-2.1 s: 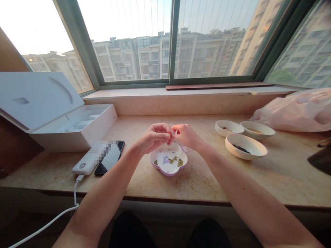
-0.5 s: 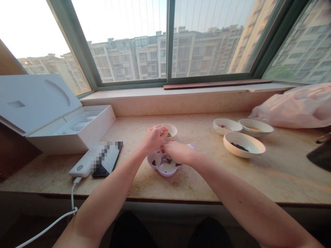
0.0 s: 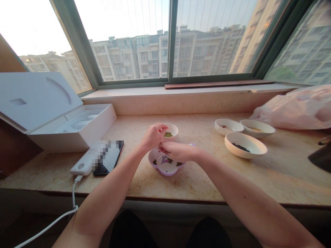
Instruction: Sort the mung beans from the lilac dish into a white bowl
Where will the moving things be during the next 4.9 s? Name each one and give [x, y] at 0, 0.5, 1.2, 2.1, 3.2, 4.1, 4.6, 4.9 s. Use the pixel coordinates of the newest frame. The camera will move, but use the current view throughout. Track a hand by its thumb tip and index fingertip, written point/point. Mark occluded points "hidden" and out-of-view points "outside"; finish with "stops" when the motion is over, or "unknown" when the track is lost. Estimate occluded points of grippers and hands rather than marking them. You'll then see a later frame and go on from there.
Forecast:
pinch of mung beans: hidden [175, 130] [183, 134] hidden hidden hidden hidden hidden
left hand: [164, 130]/[168, 131] [168, 143]/[169, 145] [167, 160]/[169, 161] [176, 149]/[176, 150] [169, 133]/[164, 131] [165, 131]/[168, 129] [169, 139]/[169, 140] [168, 161]/[169, 159]
right hand: [166, 153]/[164, 155] [175, 133]/[183, 128] [181, 136]/[186, 128] [177, 129]/[173, 129] [174, 166]/[166, 163] [169, 160]/[168, 160] [165, 144]/[170, 137] [176, 140]/[180, 132]

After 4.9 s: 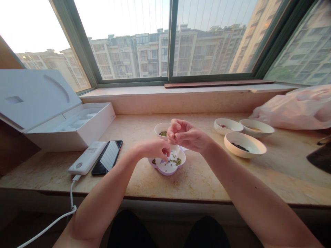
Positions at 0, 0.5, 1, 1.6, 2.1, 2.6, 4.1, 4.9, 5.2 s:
left hand: [167, 160]/[168, 159] [165, 161]/[168, 161] [167, 160]/[164, 162] [169, 162]/[168, 160] [177, 147]/[177, 148] [168, 140]/[166, 142] [164, 134]/[164, 137] [167, 163]/[168, 164] [168, 160]/[168, 162]
right hand: [175, 140]/[179, 131] [179, 143]/[183, 131] [171, 133]/[179, 129] [173, 129]/[170, 130] [174, 127]/[171, 126] [166, 164]/[164, 162] [161, 144]/[168, 140] [175, 133]/[184, 129] [172, 128]/[181, 127]

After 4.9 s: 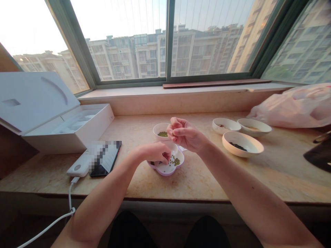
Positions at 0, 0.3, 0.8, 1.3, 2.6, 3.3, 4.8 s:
left hand: [166, 164]/[167, 165] [167, 160]/[167, 162] [176, 154]/[168, 159] [169, 150]/[165, 155] [165, 132]/[166, 136] [165, 131]/[166, 135] [166, 163]/[168, 162]
right hand: [172, 134]/[182, 129] [169, 129]/[179, 127] [170, 127]/[170, 128] [172, 127]/[171, 127] [172, 163]/[170, 165] [169, 163]/[168, 164] [179, 137]/[181, 134]

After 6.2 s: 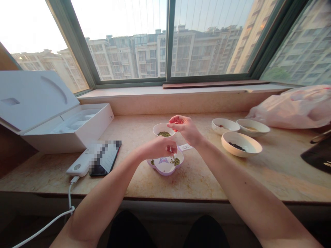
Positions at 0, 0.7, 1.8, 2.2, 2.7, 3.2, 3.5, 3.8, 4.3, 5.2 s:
pinch of mung beans: hidden hidden hidden hidden hidden hidden hidden [172, 131] [181, 140] hidden
left hand: [172, 155]/[175, 157] [180, 156]/[177, 147] [168, 136]/[162, 135] [169, 127]/[168, 129] [164, 128]/[165, 129] [163, 128]/[165, 129] [170, 141]/[172, 145] [171, 154]/[174, 155] [172, 156]/[169, 158] [176, 147]/[172, 143]
right hand: [167, 126]/[169, 124] [172, 127]/[170, 127] [174, 155]/[172, 159] [171, 155]/[174, 158] [166, 147]/[167, 150] [160, 136]/[169, 143] [164, 131]/[168, 138] [172, 132]/[173, 138] [179, 141]/[180, 144] [171, 130]/[169, 131]

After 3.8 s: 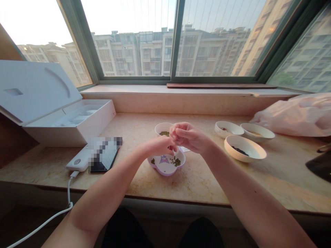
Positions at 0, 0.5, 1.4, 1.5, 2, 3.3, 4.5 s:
pinch of mung beans: [175, 132] [185, 141] hidden hidden hidden hidden hidden
left hand: [172, 154]/[175, 155] [173, 156]/[170, 158] [179, 148]/[175, 144] [178, 146]/[174, 142] [172, 141]/[165, 135] [164, 132]/[167, 134] [163, 128]/[168, 126]
right hand: [176, 132]/[176, 138] [184, 142]/[183, 145] [173, 130]/[171, 131] [173, 131]/[171, 132] [173, 148]/[173, 150] [179, 156]/[176, 158] [166, 145]/[167, 149]

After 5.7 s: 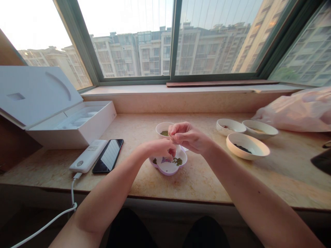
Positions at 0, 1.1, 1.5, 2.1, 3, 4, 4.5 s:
left hand: [171, 160]/[174, 161] [176, 152]/[177, 152] [175, 149]/[174, 144] [158, 141]/[157, 133] [166, 127]/[167, 128] [174, 121]/[176, 123] [176, 122]/[177, 118]
right hand: [173, 139]/[172, 137] [171, 127]/[170, 130] [173, 131]/[172, 135] [178, 156]/[174, 160] [171, 151]/[171, 153] [169, 126]/[172, 131] [173, 121]/[174, 124]

